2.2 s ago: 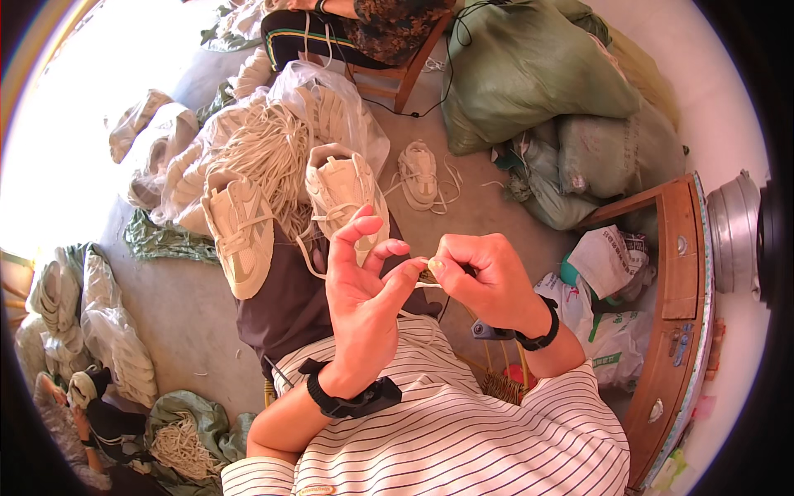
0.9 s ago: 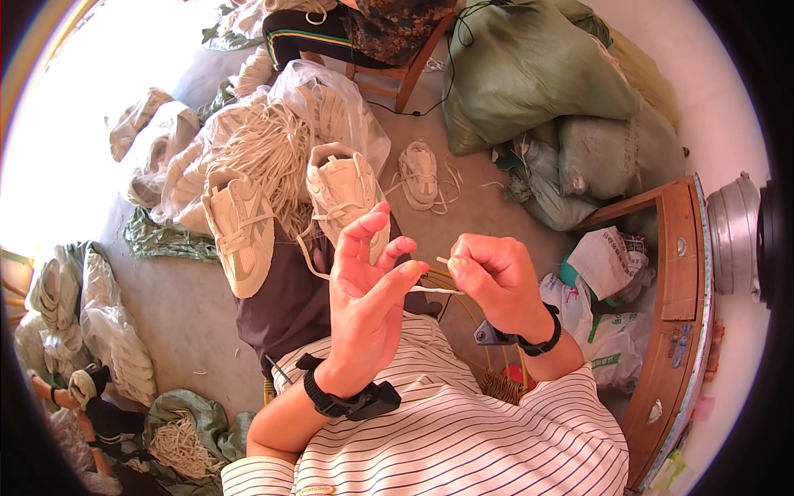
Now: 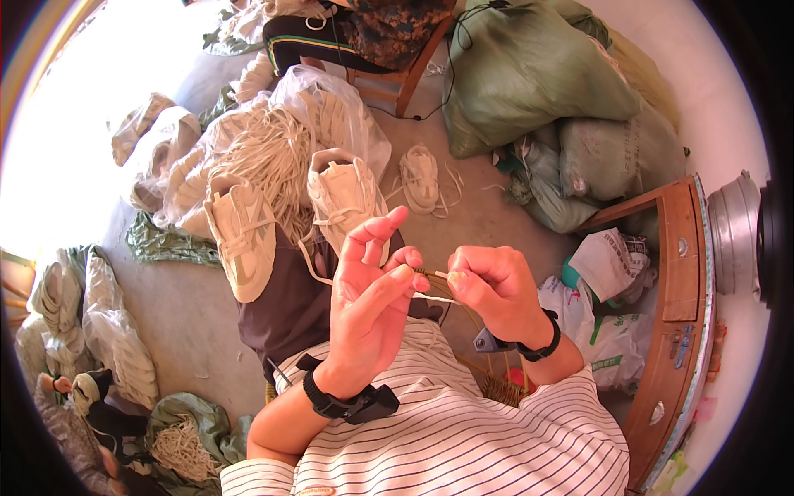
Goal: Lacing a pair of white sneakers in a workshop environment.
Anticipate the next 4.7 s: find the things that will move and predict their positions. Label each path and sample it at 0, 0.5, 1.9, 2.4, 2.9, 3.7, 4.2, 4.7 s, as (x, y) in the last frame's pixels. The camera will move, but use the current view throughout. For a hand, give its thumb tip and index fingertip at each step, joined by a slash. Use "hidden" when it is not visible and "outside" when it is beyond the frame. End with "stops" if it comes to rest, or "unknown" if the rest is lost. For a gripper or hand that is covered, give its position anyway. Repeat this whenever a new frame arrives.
white shoelace: (426, 296) (443, 295) (393, 308) (394, 303) (408, 300) (423, 299) (431, 293) (414, 299)
left hand: (403, 266)/(392, 213) (424, 269)/(417, 218) (397, 265)/(389, 230) (392, 263)/(388, 231) (387, 266)/(412, 246) (390, 253)/(414, 243) (411, 235)/(434, 228) (446, 273)/(451, 269)
right hand: (458, 275)/(462, 292) (459, 274)/(454, 292) (404, 314)/(418, 313) (407, 308)/(419, 304) (423, 292)/(433, 291) (446, 277)/(447, 289) (461, 279)/(463, 295) (460, 283)/(455, 294)

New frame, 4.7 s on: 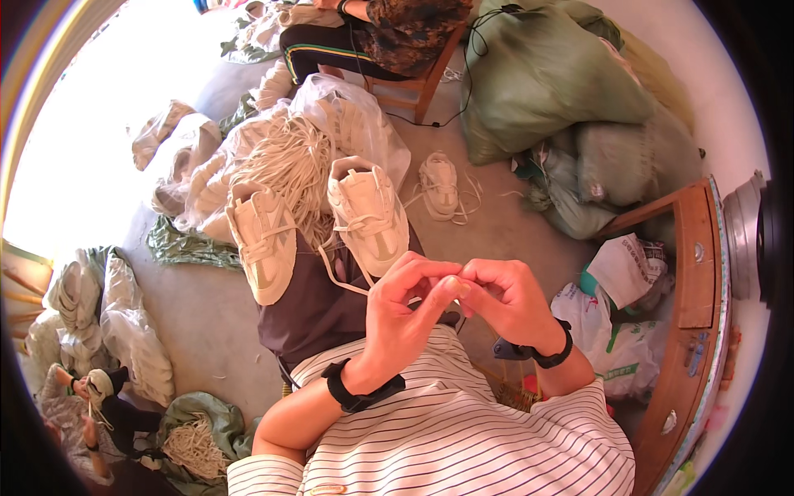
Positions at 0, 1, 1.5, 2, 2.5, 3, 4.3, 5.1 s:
white shoelace: (422, 299) (357, 296) (300, 226) (307, 220) (304, 216) (290, 223) (211, 241) (182, 283)
white sneaker: (368, 216) (368, 216) (368, 216) (370, 212) (372, 211) (377, 212) (371, 219) (362, 233)
left hand: (452, 275)/(457, 272) (362, 324)/(355, 271) (236, 240)/(238, 237) (212, 234)/(217, 241) (220, 239)/(196, 253) (191, 241)/(178, 249) (84, 267)/(83, 276) (53, 331)/(55, 337)
right hand: (464, 285)/(461, 295) (389, 311)/(390, 300) (395, 225)/(394, 186) (391, 202)/(401, 169) (390, 200)/(402, 169) (396, 203)/(408, 170) (391, 211)/(402, 174) (384, 225)/(393, 183)

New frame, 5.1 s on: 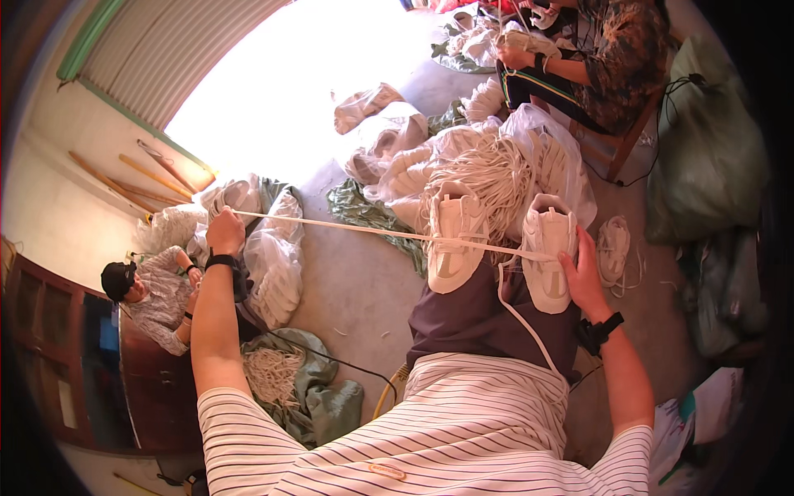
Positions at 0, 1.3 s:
white shoelace: (385, 232) (421, 222)
left hand: (238, 209)/(233, 214) (233, 175)/(242, 182)
right hand: (568, 252)/(582, 224) (564, 248)/(563, 241)

